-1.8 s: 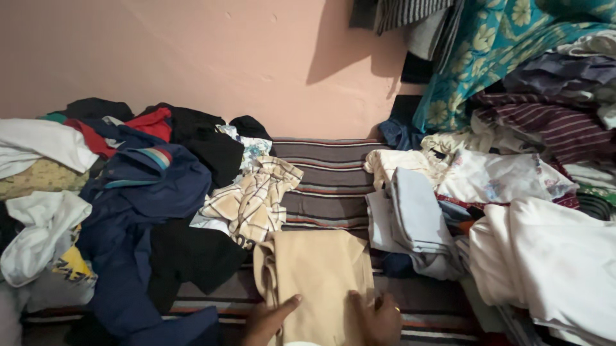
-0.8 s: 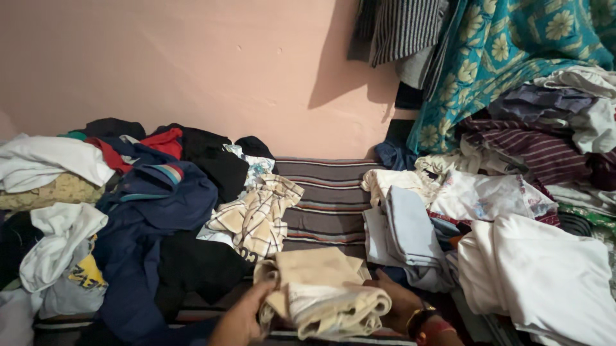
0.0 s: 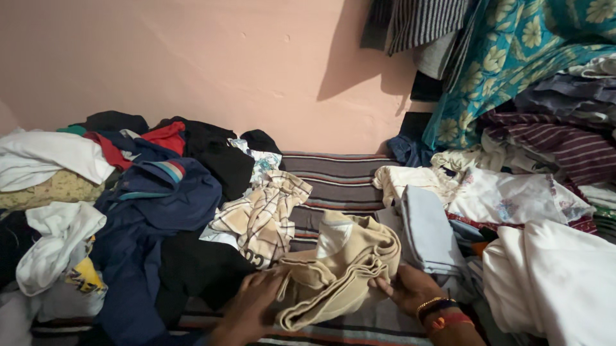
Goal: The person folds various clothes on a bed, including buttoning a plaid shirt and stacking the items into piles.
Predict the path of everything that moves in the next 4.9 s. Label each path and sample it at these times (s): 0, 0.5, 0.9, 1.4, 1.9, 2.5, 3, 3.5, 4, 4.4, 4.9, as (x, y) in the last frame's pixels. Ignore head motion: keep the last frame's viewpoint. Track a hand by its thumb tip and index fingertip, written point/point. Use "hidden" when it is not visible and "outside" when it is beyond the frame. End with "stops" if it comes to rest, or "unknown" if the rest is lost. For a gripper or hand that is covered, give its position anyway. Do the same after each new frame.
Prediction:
beige folded garment: (339, 269) (331, 273) (327, 268) (323, 285) (328, 283) (356, 249) (452, 219) (451, 212) (449, 220) (453, 226) (449, 220)
left hand: (277, 306)/(280, 271) (300, 306)/(294, 271) (292, 272)/(289, 265) (299, 266)/(292, 273) (298, 270)/(286, 269) (313, 214)/(298, 227) (456, 209)/(435, 189) (470, 222)/(448, 186) (478, 230)/(462, 196) (481, 217)/(458, 195) (482, 220)/(460, 191)
right hand: (390, 269)/(375, 263) (365, 302)/(359, 266) (366, 306)/(363, 236) (361, 272)/(365, 276) (361, 274)/(377, 277) (405, 243)/(386, 240) (466, 237)/(465, 230) (459, 258)/(458, 255) (515, 247)/(542, 227) (515, 252)/(518, 227) (514, 255)/(515, 227)

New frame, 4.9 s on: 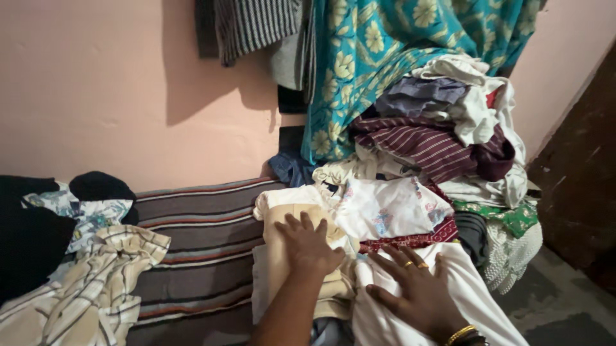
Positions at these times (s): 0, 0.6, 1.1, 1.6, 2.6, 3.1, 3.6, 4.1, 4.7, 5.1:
left hand: (342, 251)/(320, 218) (279, 222)/(265, 200) (308, 247)/(269, 224) (320, 246)/(278, 224) (287, 268)/(257, 251) (299, 296)/(278, 247) (306, 283)/(303, 262) (303, 284)/(300, 264) (299, 290)/(293, 267) (300, 314)/(290, 285)
right hand: (370, 292)/(373, 253) (371, 289)/(376, 252) (372, 289)/(376, 252) (375, 291)/(378, 252) (365, 292)/(376, 250) (308, 268)/(321, 221) (279, 251)/(305, 221) (292, 258)/(288, 236) (294, 238)/(310, 223) (280, 246)/(302, 219)

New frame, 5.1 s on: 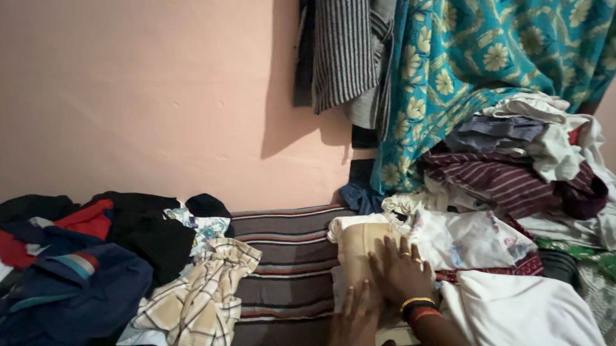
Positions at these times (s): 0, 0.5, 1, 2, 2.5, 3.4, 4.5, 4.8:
beige plaid shirt: (202, 293) (202, 293) (202, 293) (202, 293) (199, 299) (245, 325) (192, 307) (177, 308)
left hand: (385, 323)/(376, 295) (381, 340)/(356, 286) (273, 320)/(248, 277) outside outside (192, 276)/(194, 273) outside/(7, 160) outside/(11, 83)
right hand: (371, 258)/(388, 237) (377, 264)/(391, 245) (365, 258)/(383, 241) (194, 334)/(214, 311) (178, 340)/(197, 331) (215, 264)/(220, 256) (300, 213)/(297, 206) (292, 284)/(298, 296)

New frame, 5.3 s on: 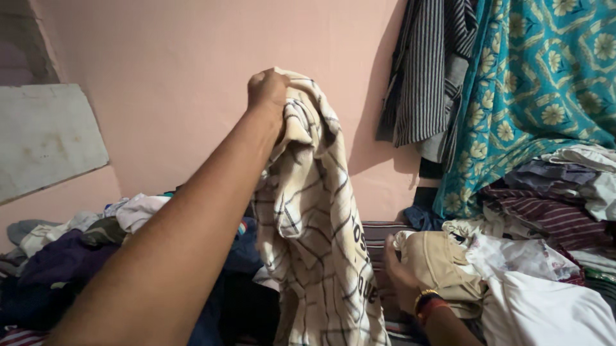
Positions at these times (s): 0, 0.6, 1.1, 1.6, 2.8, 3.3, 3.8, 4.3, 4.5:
beige plaid shirt: (318, 226) (305, 235) (342, 240) (348, 258) (345, 273) (326, 264) (336, 245) (302, 226) (298, 197)
left hand: (286, 78)/(293, 75) (251, 96)/(259, 87) (268, 203)/(266, 147) (273, 220)/(266, 198) (319, 208)/(312, 185) (322, 176)/(314, 167) (329, 132)/(317, 125) (211, 94)/(209, 96) (166, 56)/(183, 65)
right hand: (385, 238)/(375, 259) (371, 256)/(368, 257) (433, 202)/(433, 200) (399, 194)/(391, 191) (404, 204)/(409, 206) (371, 276)/(382, 289) (364, 283)/(374, 286) (459, 161)/(448, 171) (503, 139)/(485, 143)

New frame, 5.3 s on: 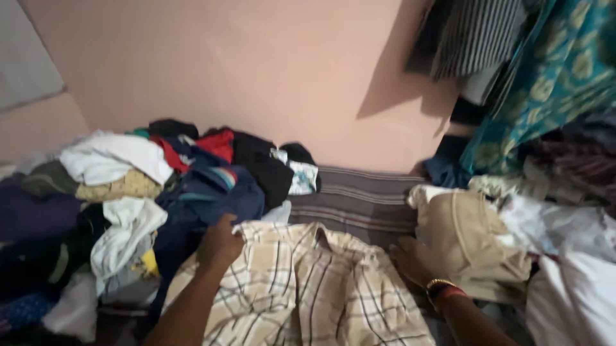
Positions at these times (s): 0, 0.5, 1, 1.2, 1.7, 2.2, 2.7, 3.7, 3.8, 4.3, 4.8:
beige plaid shirt: (303, 288) (303, 317) (320, 325) (309, 323) (305, 324) (301, 316) (297, 293) (300, 270) (302, 266) (298, 276) (294, 330)
left hand: (239, 233)/(232, 218) (303, 275)/(304, 264) (332, 294)/(323, 290) (341, 291)/(331, 288) (312, 296)/(311, 284) (303, 301)/(301, 300) (305, 246)/(303, 242) (296, 185)/(293, 183) (298, 178)/(295, 173) (306, 280)/(302, 275) outside
right hand: (391, 245)/(398, 240) outside/(436, 336) (434, 316)/(442, 308) outside outside outside (329, 281)/(332, 270) (331, 204)/(332, 194) (326, 208)/(339, 185) (324, 284)/(328, 269) outside

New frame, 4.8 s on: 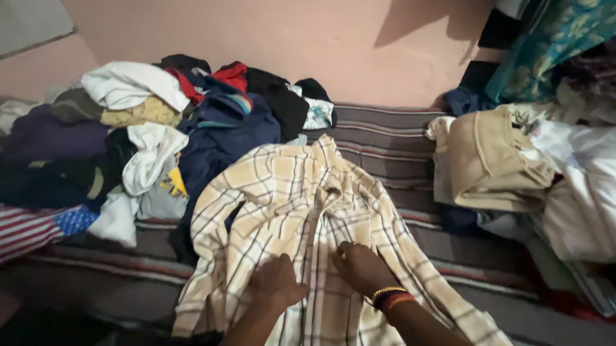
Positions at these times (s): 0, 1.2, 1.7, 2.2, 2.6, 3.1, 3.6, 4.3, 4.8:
beige plaid shirt: (310, 240) (308, 261) (312, 272) (311, 271) (311, 270) (308, 269) (308, 262) (310, 267) (308, 269)
left hand: (305, 289)/(285, 269) (265, 335)/(263, 334) (288, 330)/(274, 317) (277, 332)/(274, 323) (291, 338)/(288, 330) (296, 338)/(295, 330) (303, 302)/(301, 305) (300, 319)/(299, 323) (301, 321)/(300, 318)
right hand: (332, 256)/(340, 258) (303, 321)/(310, 314) (316, 326)/(325, 299) (310, 323)/(310, 303) (312, 336)/(313, 324) (302, 341)/(302, 333) (311, 299)/(315, 310) (314, 318)/(315, 326) (312, 321)/(313, 333)

